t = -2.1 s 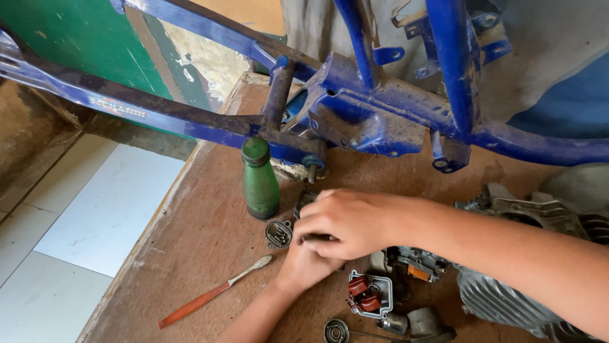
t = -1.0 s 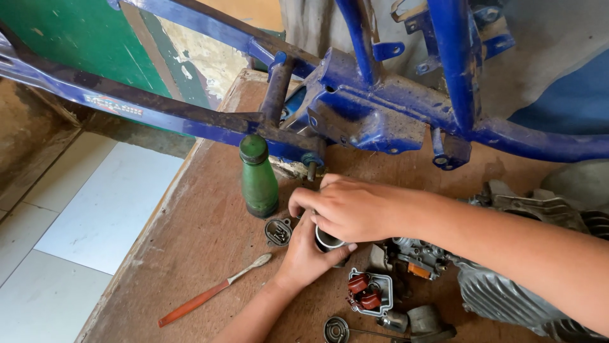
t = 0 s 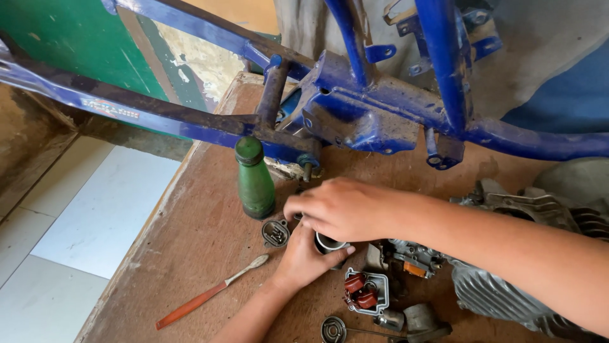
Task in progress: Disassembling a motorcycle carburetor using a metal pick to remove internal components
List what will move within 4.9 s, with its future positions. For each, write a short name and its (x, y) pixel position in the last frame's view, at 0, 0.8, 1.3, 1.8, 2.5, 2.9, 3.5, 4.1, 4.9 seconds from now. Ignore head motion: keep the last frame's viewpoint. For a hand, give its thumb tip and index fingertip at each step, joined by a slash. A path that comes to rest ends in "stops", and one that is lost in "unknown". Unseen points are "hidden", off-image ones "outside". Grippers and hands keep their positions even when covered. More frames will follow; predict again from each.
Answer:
beige toothbrush: hidden (307, 213) (313, 214) (312, 222) (308, 211) (310, 221) (310, 222) (317, 232) (305, 176)
left hand: (348, 250)/(331, 223) (348, 253)/(332, 225) (348, 251)/(335, 225) (348, 252)/(340, 227) (347, 251)/(330, 224) (345, 250)/(326, 217) (347, 253)/(339, 230) (349, 251)/(340, 231) (350, 251)/(332, 210)
right hand: (306, 216)/(294, 213) (309, 224)/(297, 213) (318, 224)/(305, 222) (317, 229)/(309, 228) (314, 221)/(306, 222) (321, 226)/(326, 229) (311, 231)/(306, 232) (318, 245)/(313, 243) (303, 182)/(312, 185)

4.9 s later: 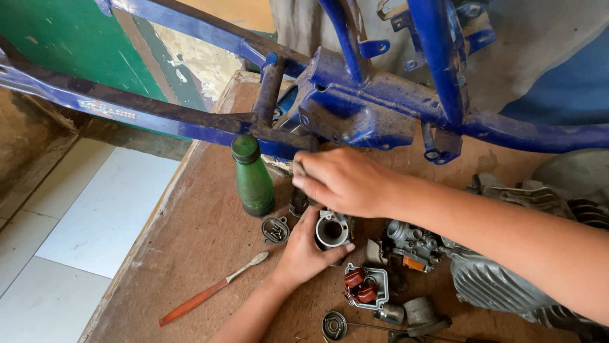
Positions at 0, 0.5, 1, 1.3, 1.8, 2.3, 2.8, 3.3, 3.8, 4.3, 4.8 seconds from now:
silver metal carburetor body: (333, 231) (325, 234) (323, 240) (322, 241) (320, 242) (325, 237) (347, 237) (346, 238) (340, 224) stops
beige toothbrush: (301, 173) (313, 190) (328, 159) (322, 167) (329, 159) (320, 200) (334, 154) stops
left hand: (349, 248)/(330, 207) (292, 208)/(323, 207) (298, 208)/(323, 218) (296, 205)/(323, 217) (297, 204)/(325, 220) (309, 222)/(318, 203) (354, 253)/(339, 212) (346, 241)/(333, 204) (368, 290)/(350, 264) (364, 309)/(360, 260) (364, 305)/(358, 263)
right hand: (299, 180)/(308, 183) (305, 156)/(287, 158) (322, 119)/(306, 115) (315, 133)/(302, 121) (324, 123)/(310, 111) (308, 175)/(293, 175) (320, 140)/(306, 138) (323, 137)/(309, 134) stops

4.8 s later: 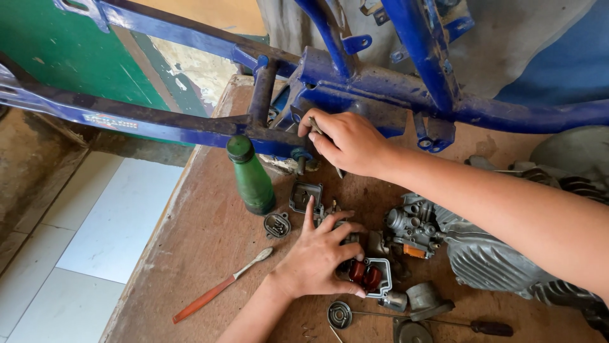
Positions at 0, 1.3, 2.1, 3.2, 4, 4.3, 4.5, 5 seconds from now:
beige toothbrush: (326, 148) (338, 127) (371, 128) (393, 98) (359, 135) (355, 139) (375, 125) (362, 139)
red carburetor float: (364, 274) (341, 182) (349, 178) (351, 186) (342, 181) (339, 178) stops
left hand: (364, 296)/(357, 256) (319, 168)/(329, 169) (328, 148)/(345, 159) (333, 158)/(352, 163) (314, 156)/(330, 162) (307, 155)/(326, 162) stops
right hand: (315, 136)/(304, 132) (341, 90)/(326, 86) (375, 100)/(366, 88) (393, 76)/(396, 62) (360, 117)/(354, 102) (357, 123)/(350, 107) (373, 95)/(372, 84) (354, 114)/(347, 98)

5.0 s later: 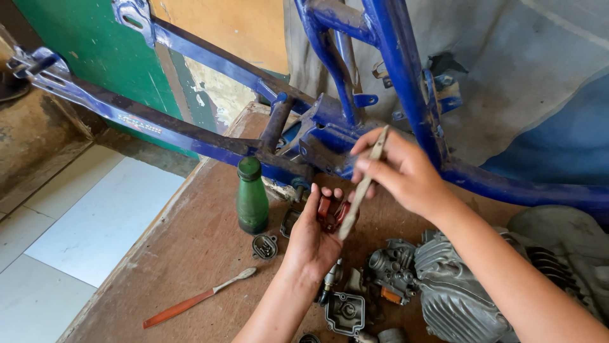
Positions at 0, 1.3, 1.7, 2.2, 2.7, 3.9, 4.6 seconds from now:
beige toothbrush: (364, 183) (356, 179) (364, 184) (360, 181) (381, 168) (403, 139) (401, 137)
red carburetor float: (333, 212) (339, 214) (339, 213) (341, 213) (339, 215) (354, 215) (349, 218)
left hand: (311, 185)/(326, 193) (317, 191)/(334, 196) (321, 189)/(336, 197) (320, 189)/(334, 198) (317, 188)/(333, 197) (337, 200)/(350, 188) (342, 194)/(349, 188)
right hand: (360, 161)/(356, 146) (353, 159)/(350, 147) (357, 162)/(353, 153) (355, 160)/(349, 146) (378, 145)/(372, 134) (409, 115)/(409, 109) (411, 112)/(411, 105)

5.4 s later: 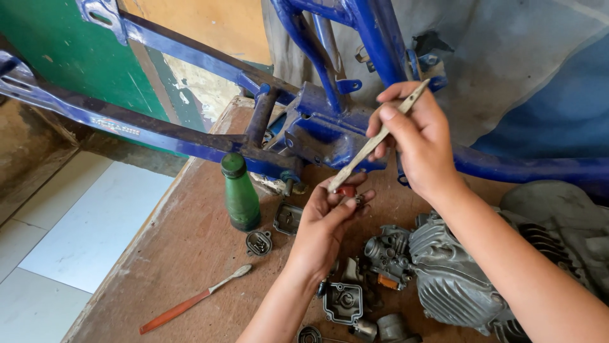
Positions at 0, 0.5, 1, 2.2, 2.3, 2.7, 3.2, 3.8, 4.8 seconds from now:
beige toothbrush: (379, 137) (384, 143) (389, 130) (388, 130) (402, 126) (388, 128) (399, 132) (398, 133) (354, 165)
red carburetor float: (349, 195) (351, 201) (350, 199) (338, 193) (336, 190) (331, 189) (335, 189) (332, 191) (341, 200)
left hand: (352, 203)/(346, 175) (367, 207)/(364, 183) (362, 203)/(351, 176) (341, 195)/(335, 167) (338, 194)/(334, 167) (319, 185)/(324, 166) (324, 185)/(329, 166) (320, 183)/(327, 168) (311, 178)/(337, 172)
right hand: (386, 107)/(386, 96) (388, 111)/(384, 102) (399, 96)/(400, 87) (398, 99)/(405, 92) (413, 95)/(420, 87) (399, 98)/(403, 89) (410, 100)/(413, 92) (409, 101)/(410, 90) (346, 153)/(337, 141)

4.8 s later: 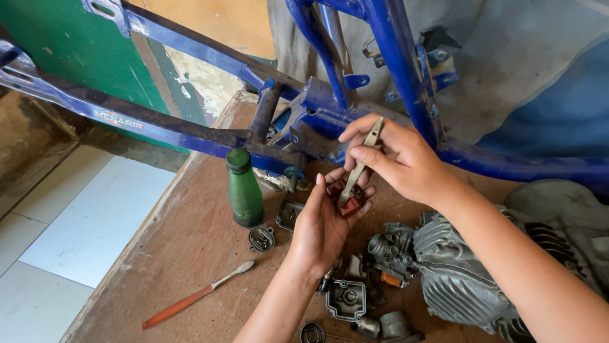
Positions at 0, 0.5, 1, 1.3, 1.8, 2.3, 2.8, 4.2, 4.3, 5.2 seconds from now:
beige toothbrush: (362, 162) (378, 139) (373, 151) (381, 146) (385, 145) (376, 158) (364, 168) (389, 138) (383, 148) (390, 140)
red carburetor float: (346, 198) (347, 201) (346, 204) (346, 204) (342, 202) (339, 198) (326, 195) (324, 195) (325, 194) (330, 196)
left hand: (317, 175)/(343, 169) (322, 181)/(346, 181) (306, 176)/(344, 181) (306, 175)/(345, 179) (307, 175)/(343, 175) (315, 177)/(334, 173) (299, 177)/(307, 176) (308, 178)/(309, 172) (313, 178)/(310, 171) (328, 186)/(323, 172)
right hand: (355, 150)/(345, 137) (374, 118)/(368, 104) (370, 128)/(366, 119) (380, 120)/(377, 107) (382, 119)/(380, 107) (357, 155)/(359, 145) (351, 167)/(339, 160) (393, 110)/(387, 87) (383, 121)/(373, 98) (395, 112)/(386, 94)

